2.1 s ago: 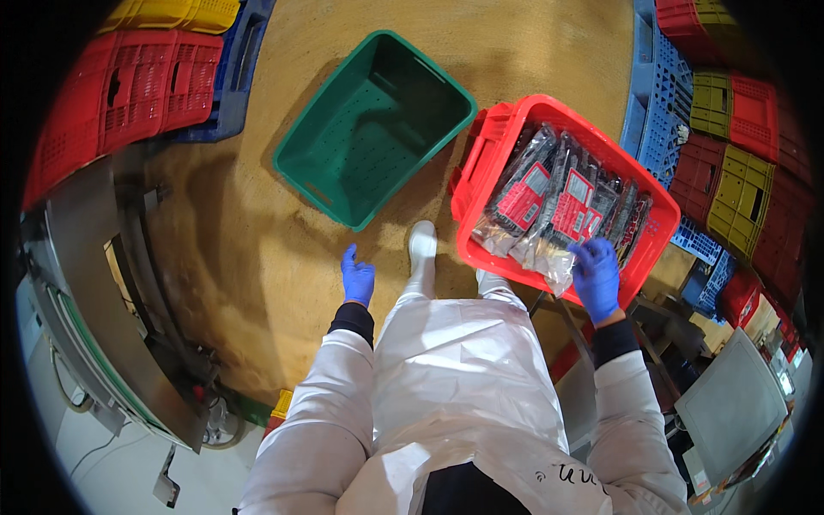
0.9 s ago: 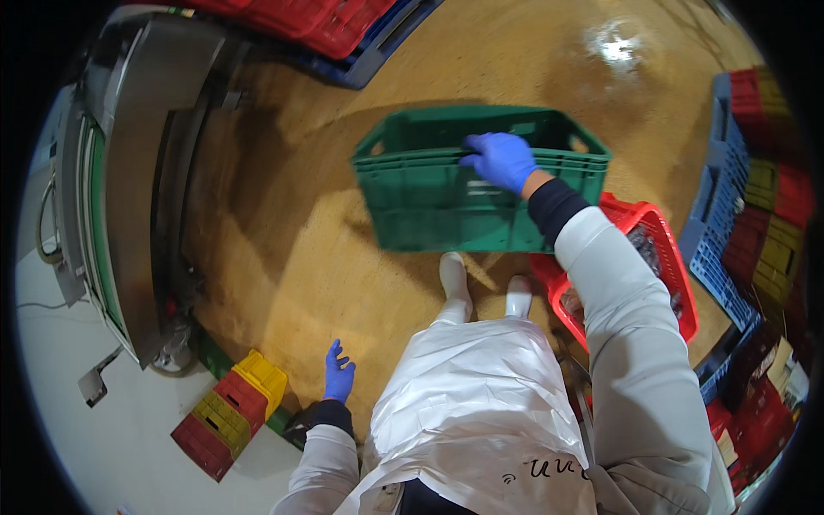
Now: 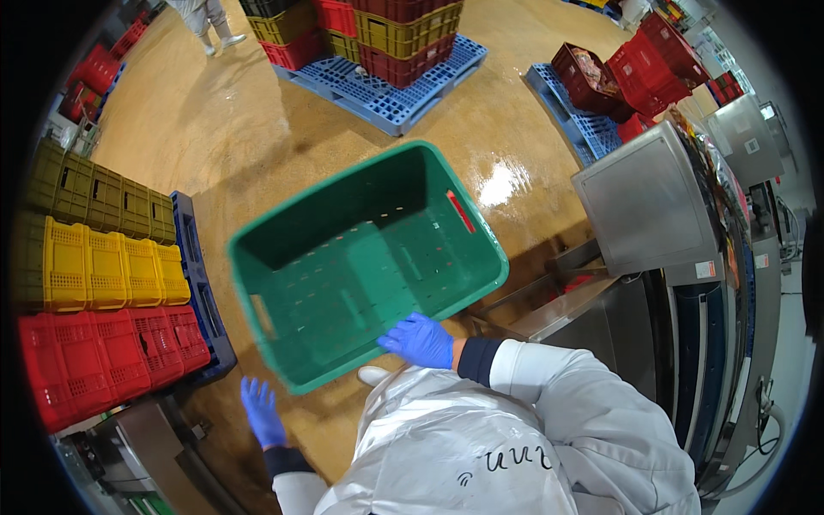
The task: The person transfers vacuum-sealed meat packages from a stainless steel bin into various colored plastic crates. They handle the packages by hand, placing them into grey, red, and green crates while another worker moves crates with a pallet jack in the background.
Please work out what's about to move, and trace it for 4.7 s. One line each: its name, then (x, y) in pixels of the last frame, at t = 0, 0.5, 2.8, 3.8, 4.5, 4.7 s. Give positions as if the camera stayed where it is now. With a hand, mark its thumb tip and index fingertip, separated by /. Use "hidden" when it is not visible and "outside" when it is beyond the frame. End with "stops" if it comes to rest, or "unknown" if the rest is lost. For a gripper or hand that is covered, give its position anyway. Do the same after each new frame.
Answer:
green plastic crate: (367, 264) (409, 259) (379, 242) stops
bunch of vacuum-sealed pork skewer packs: hidden hidden (632, 444) (624, 423) stops
left hand: (250, 393)/(246, 378) (333, 347)/(318, 326) (606, 454)/(598, 448) (594, 470)/(594, 452) (580, 448)/(594, 420) (584, 454)/(591, 441)
right hand: (396, 347)/(389, 342) (426, 337)/(418, 334) (603, 478)/(614, 472) (613, 454)/(612, 453) (616, 464)/(622, 462) (614, 444)/(619, 437)

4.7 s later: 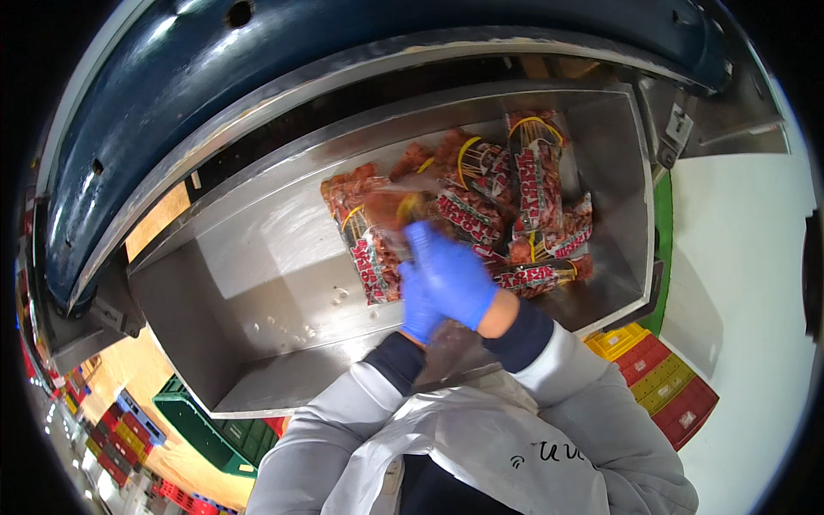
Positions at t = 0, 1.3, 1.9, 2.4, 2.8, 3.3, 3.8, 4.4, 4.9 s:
green plastic crate: (212, 429) (212, 429) (212, 429) (212, 429) (212, 429) (207, 427) (213, 424) (202, 413) (202, 413)
bunch of vacuum-sealed pork skewer packs: (369, 234) (381, 242) (328, 282) (249, 410) (213, 463) (224, 422) (224, 422) hidden hidden
bunch of vacuum-sealed pork skewer packs: (537, 178) (574, 185) (478, 193) (344, 323) (184, 420) (205, 404) (205, 404) hidden hidden
vacuum-sealed pork skewer pack: (444, 295) (444, 295) (444, 295) (444, 295) (444, 295) (444, 295) (444, 295) (447, 292) (452, 272)
pair of vacuum-sealed pork skewer packs: (480, 167) (480, 167) (480, 167) (480, 167) (480, 167) (480, 167) (480, 167) (521, 187) (510, 198)
left hand: (454, 273)/(435, 249) (375, 247)/(363, 235) (319, 301)/(314, 282) (253, 442)/(242, 427) (225, 479)/(214, 478) (254, 450)/(244, 439) (246, 457)/(238, 447) (419, 303)/(419, 270) (413, 262)/(425, 247)
right hand: (410, 264)/(410, 236) (586, 188)/(590, 167) (476, 180)/(479, 165) (346, 348)/(327, 297) (184, 453)/(164, 447) (212, 404)/(208, 406) (371, 299)/(357, 291) (556, 238)/(545, 227) (516, 184)/(526, 154)

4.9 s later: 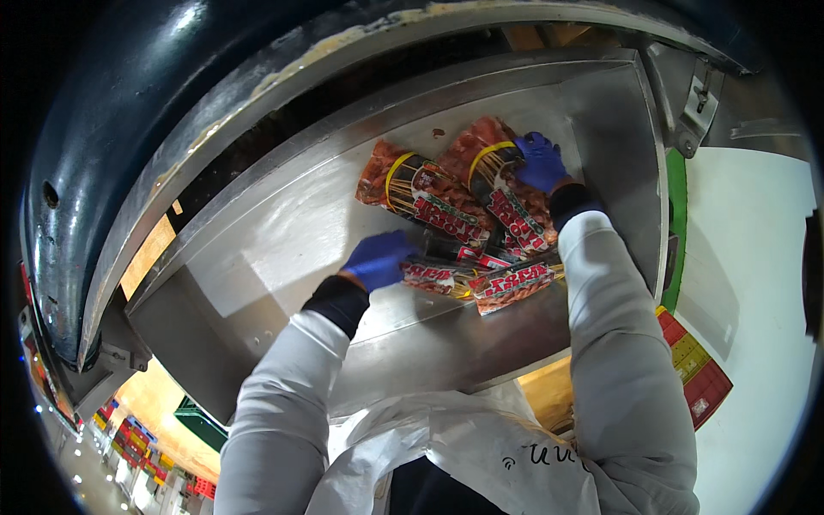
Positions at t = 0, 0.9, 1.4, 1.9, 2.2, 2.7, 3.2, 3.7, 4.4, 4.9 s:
green plastic crate: (202, 425) (202, 425) (202, 425) (202, 425) (202, 425) (202, 425) (220, 454) (222, 439) stops
vacuum-sealed pork skewer pack: (422, 196) (445, 221) (370, 267) (268, 396) (250, 476) hidden hidden hidden hidden hidden
vacuum-sealed pork skewer pack: (444, 277) (445, 179) (369, 220) (241, 361) (220, 463) (249, 453) (249, 453) hidden hidden hidden
pair of vacuum-sealed pork skewer packs: (505, 187) (534, 200) (507, 207) (370, 277) (183, 405) (218, 415) (218, 415) hidden hidden hidden
vacuum-sealed pork skewer pack: (518, 282) (518, 282) (518, 282) (518, 282) (518, 282) (497, 277) (475, 271) (451, 265) (390, 269) (341, 267)
vacuum-sealed pork skewer pack: (463, 252) (463, 252) (463, 252) (463, 252) (463, 252) (463, 252) (463, 252) (463, 252) (466, 258) (446, 231)
left hand: (401, 270)/(413, 252) (427, 180)/(420, 175) (331, 231)/(329, 221) (215, 393)/(216, 374) (223, 483)/(217, 474) (277, 465)/(258, 456) (287, 457)/(280, 455) (246, 399)/(217, 386) (371, 282)/(369, 272) (319, 266)/(315, 253)
right hand: (511, 171)/(520, 135) (535, 194)/(541, 179) (521, 210)/(523, 188) (374, 289)/(360, 255) (183, 428)/(165, 410) (208, 415)/(203, 423) (226, 418)/(224, 419) (422, 294)/(411, 271) (437, 252)/(443, 222) (442, 251)/(429, 244)

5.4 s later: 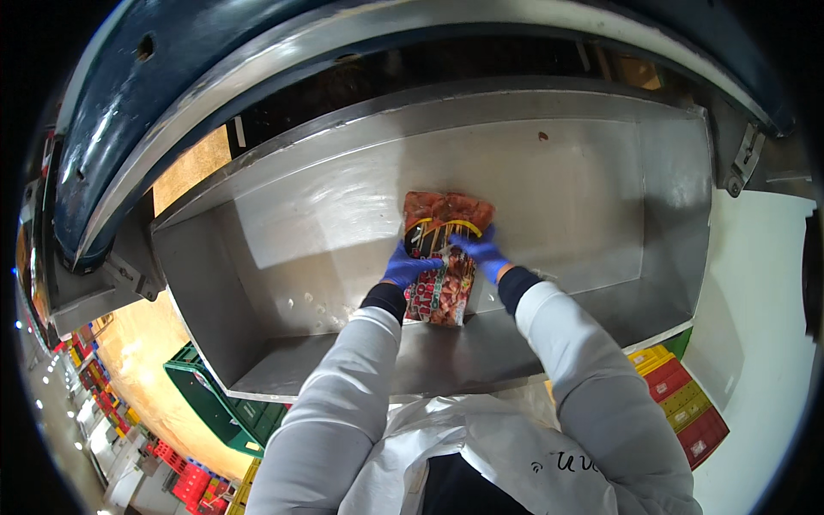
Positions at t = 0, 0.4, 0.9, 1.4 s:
vacuum-sealed pork skewer pack: (442, 260) (391, 279) (197, 430) (220, 425)
vacuum-sealed pork skewer pack: (449, 251) (385, 271) (194, 429) (220, 421)
left hand: (442, 260)/(426, 234) (386, 305)/(375, 279) (192, 457)/(180, 453) (282, 462)/(263, 452)
right hand: (451, 238)/(472, 216) (387, 299)/(395, 252) (202, 449)/(170, 439) (261, 414)/(257, 408)

